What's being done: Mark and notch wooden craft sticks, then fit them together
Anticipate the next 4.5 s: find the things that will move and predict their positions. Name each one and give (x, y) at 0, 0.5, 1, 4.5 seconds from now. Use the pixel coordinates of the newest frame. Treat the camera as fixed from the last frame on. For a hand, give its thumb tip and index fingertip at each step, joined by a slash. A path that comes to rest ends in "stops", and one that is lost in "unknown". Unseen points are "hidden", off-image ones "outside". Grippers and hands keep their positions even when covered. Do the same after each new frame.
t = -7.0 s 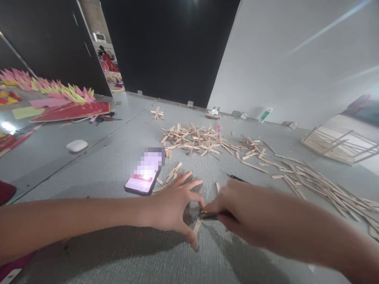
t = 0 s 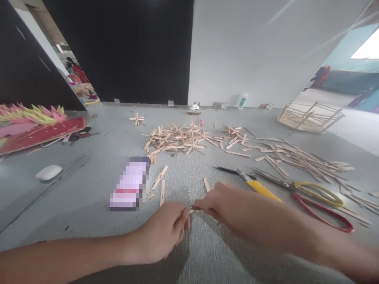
notched wooden craft stick: (189, 211) (191, 200) (187, 195) (186, 231)
thin brass-colored carving tool: hidden hidden (220, 196) (221, 206)
left hand: (190, 216)/(183, 231) (187, 202)/(186, 224) (183, 195)/(190, 222) (192, 254)/(197, 214)

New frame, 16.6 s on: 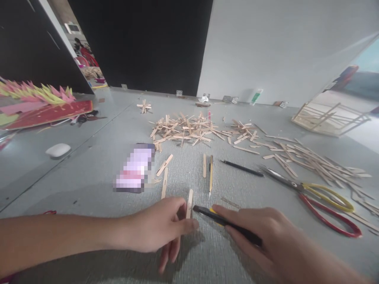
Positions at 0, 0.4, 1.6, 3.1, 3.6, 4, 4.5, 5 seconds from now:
notched wooden craft stick: (189, 206) (193, 211) (194, 220) (195, 218) (195, 216) (195, 217) (194, 219) (193, 214)
yellow and black utility knife: (231, 224) (233, 221) (202, 207) (207, 207) (211, 210) (196, 199) (204, 201) (230, 216)
left hand: (199, 222)/(187, 228) (202, 230)/(196, 199) (199, 243)/(204, 205) (199, 242)/(204, 202) (198, 242)/(204, 200) unknown
right hand: (227, 226)/(207, 216) (229, 220)/(210, 207) (213, 202)/(219, 221) (228, 207)/(220, 219) (237, 211)/(217, 217) (210, 199)/(204, 204) (220, 196)/(221, 210) (234, 218)/(222, 218)

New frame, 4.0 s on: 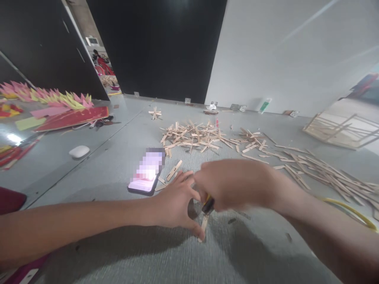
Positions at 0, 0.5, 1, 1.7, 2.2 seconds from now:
notched wooden craft stick: (204, 223) (203, 224) (202, 220) (210, 205) (209, 187)
yellow and black utility knife: (208, 204) (215, 207) (240, 223) (260, 214) (274, 208)
thin brass-colored carving tool: (220, 180) (220, 180) (220, 180) (220, 180) (219, 200)
right hand: (219, 206)/(214, 210) (230, 203)/(231, 217) (244, 226)/(232, 225) unknown

